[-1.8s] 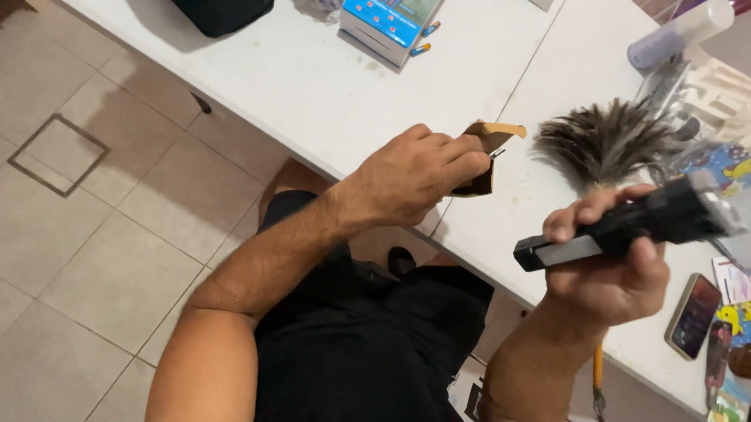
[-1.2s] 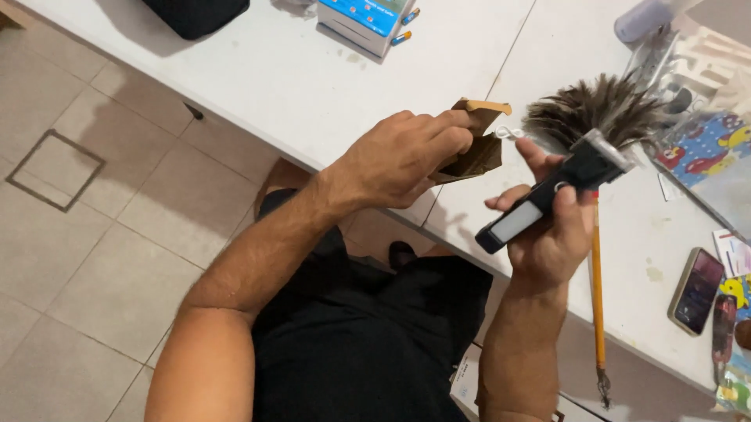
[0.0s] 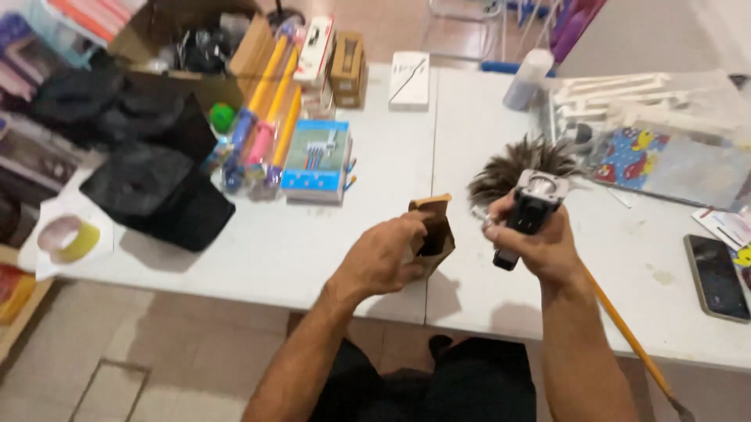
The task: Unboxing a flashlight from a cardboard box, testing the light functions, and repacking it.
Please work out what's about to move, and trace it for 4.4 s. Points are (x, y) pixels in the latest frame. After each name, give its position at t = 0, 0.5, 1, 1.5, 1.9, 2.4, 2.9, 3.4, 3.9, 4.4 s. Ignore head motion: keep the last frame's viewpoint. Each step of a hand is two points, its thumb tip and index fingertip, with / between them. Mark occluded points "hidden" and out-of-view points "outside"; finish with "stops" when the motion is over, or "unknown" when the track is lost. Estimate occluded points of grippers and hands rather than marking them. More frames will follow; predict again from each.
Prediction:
black flashlight: (528, 217) (488, 209) (501, 204) (451, 211) (436, 215) (448, 209) (432, 214) (420, 216) hidden hidden
brown cardboard flashlight box: (433, 238) (438, 235) (439, 234) (419, 235) (421, 240) (419, 237) (424, 240) (417, 229) (411, 225) (413, 232)
left hand: (427, 267)/(427, 227) (434, 260)/(433, 220) (445, 257)/(447, 219) (428, 248)/(432, 188) (417, 245)/(421, 199) (424, 249)/(418, 209) (428, 241)/(417, 203) (424, 241)/(413, 203) (421, 231)/(410, 202) (418, 235)/(405, 202)
right hand: (483, 226)/(492, 207) (468, 227)/(490, 201) (479, 215)/(485, 182) (433, 230)/(449, 182) (453, 222)/(443, 187) (441, 225)/(441, 182) (444, 239)/(424, 186) (448, 232)/(438, 205) (426, 236)/(429, 200) (427, 216)/(424, 210)

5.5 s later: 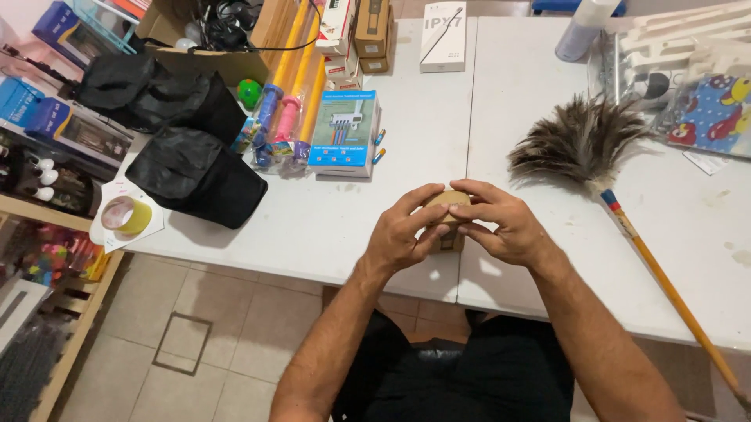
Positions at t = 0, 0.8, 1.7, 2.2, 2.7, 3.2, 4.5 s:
brown cardboard flashlight box: (447, 220) (450, 198) (534, 264) stops
brown cardboard flashlight box: (372, 26) (372, 26) outside outside (450, 197) (484, 268) (502, 325)
left hand: (448, 225)/(449, 207) (431, 223)/(423, 222) (385, 30)/(368, 18) (417, 66)/(398, 61) (442, 246)/(412, 231) (439, 275)/(424, 224) (411, 276)/(388, 237)
right hand: (458, 226)/(450, 208) (474, 176)/(480, 162) (492, 159)/(488, 160) (493, 160)/(489, 160) (461, 255)/(472, 192) (450, 266)/(467, 219) (505, 285)/(511, 259)

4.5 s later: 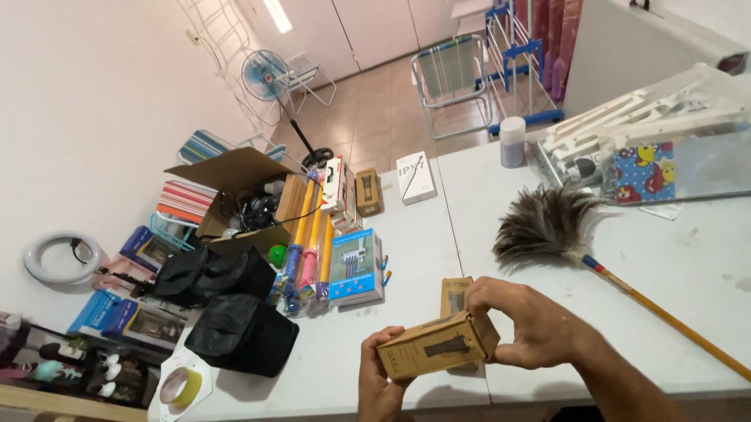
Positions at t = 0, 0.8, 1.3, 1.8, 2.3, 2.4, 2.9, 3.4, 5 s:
brown cardboard flashlight box: (437, 347) (429, 347) (423, 346) (419, 335) (409, 327) (413, 337) (423, 347) (426, 346) (375, 372)
left hand: (422, 366)/(394, 334) (420, 371)/(392, 334) (419, 365)/(388, 333) (414, 367)/(391, 334) (415, 353)/(385, 327) (420, 355)/(386, 330) (430, 367)/(398, 335) (416, 353)/(386, 337) (382, 373)/(353, 341)
right hand: (488, 344)/(478, 318) (479, 343)/(472, 318) (464, 340)/(463, 313) (456, 338)/(467, 311) (453, 348)/(446, 328) (458, 365)/(435, 320) (464, 365)/(465, 315) (466, 351)/(466, 307) unknown

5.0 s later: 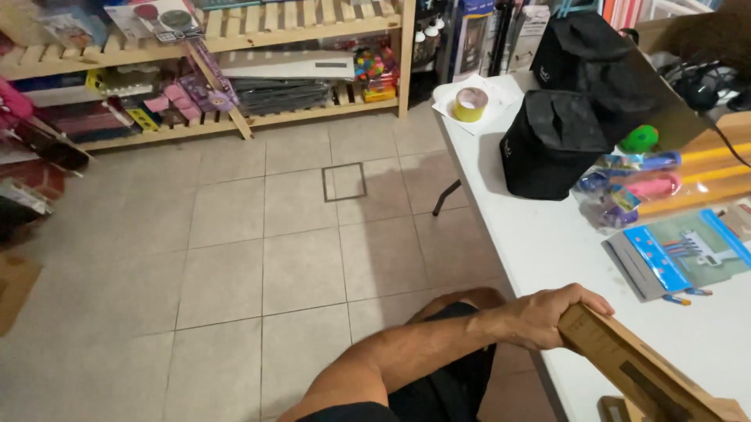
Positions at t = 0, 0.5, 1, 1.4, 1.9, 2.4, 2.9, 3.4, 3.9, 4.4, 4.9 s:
brown cardboard flashlight box: (634, 369) (597, 358) (655, 417) (624, 386) (592, 350) (581, 329) (600, 386) (632, 413) (609, 297) (587, 288) (555, 273)
left hand: (582, 351)/(603, 307) (548, 351)/(579, 320) (587, 363)/(604, 329) (600, 369)/(608, 332) (581, 367)/(582, 317) (565, 346)/(561, 304) (596, 373)/(602, 327) (626, 378)/(646, 340) (558, 245)/(605, 253) (564, 241)/(595, 254) (515, 285)/(518, 253)

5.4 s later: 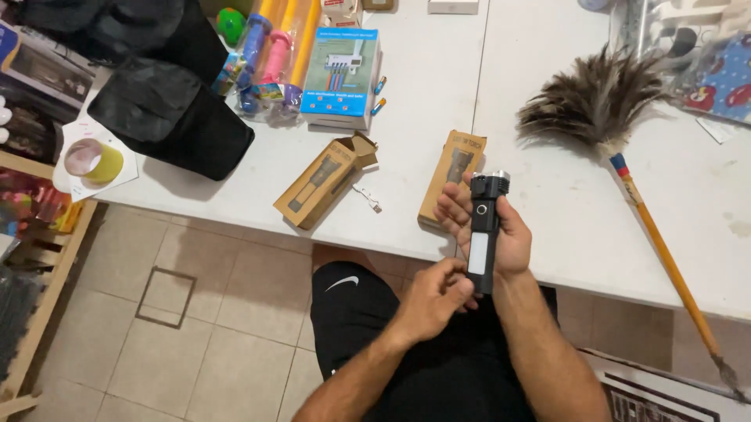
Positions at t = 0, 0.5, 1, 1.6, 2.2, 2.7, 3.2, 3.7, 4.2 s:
left hand: (474, 280)/(474, 274) (487, 290)/(461, 280) (487, 293)/(465, 284) (489, 294)/(466, 283) (488, 294)/(466, 284) (488, 294)/(466, 284) (487, 294)/(466, 285) (485, 293)/(464, 286) (465, 275)/(473, 276)
right hand: (504, 200)/(466, 174) (473, 210)/(452, 206) (475, 207)/(448, 204) (474, 207)/(448, 207) (477, 207)/(451, 208) (475, 206)/(450, 208) (476, 207)/(450, 208) (472, 207)/(448, 209) (501, 204)/(462, 198)

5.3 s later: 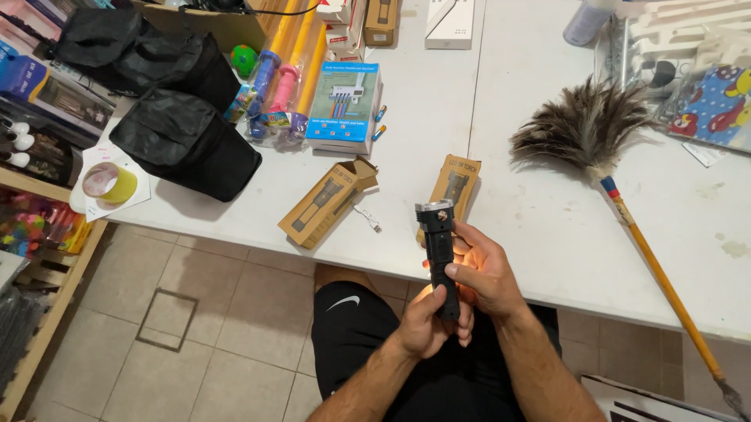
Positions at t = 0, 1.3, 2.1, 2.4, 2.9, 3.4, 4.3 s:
black flashlight: (440, 258) (450, 259) (475, 258) (473, 260) (491, 276) (476, 274) (470, 261)
short white USB cable: (367, 218) (367, 218) (367, 218) (367, 218) (371, 228) (391, 225) (459, 256)
left hand: (443, 285)/(472, 302) (463, 290)/(457, 302) (474, 317)/(463, 292) (460, 312)/(452, 286) (387, 233)/(374, 222) (384, 249)/(381, 226) (455, 272)/(462, 255)
right hand: (445, 267)/(438, 219) (445, 271)/(436, 237) (476, 233)/(453, 226) (472, 238)/(457, 222) (496, 259)/(474, 240) (484, 260)/(471, 243) (474, 248)/(476, 230)

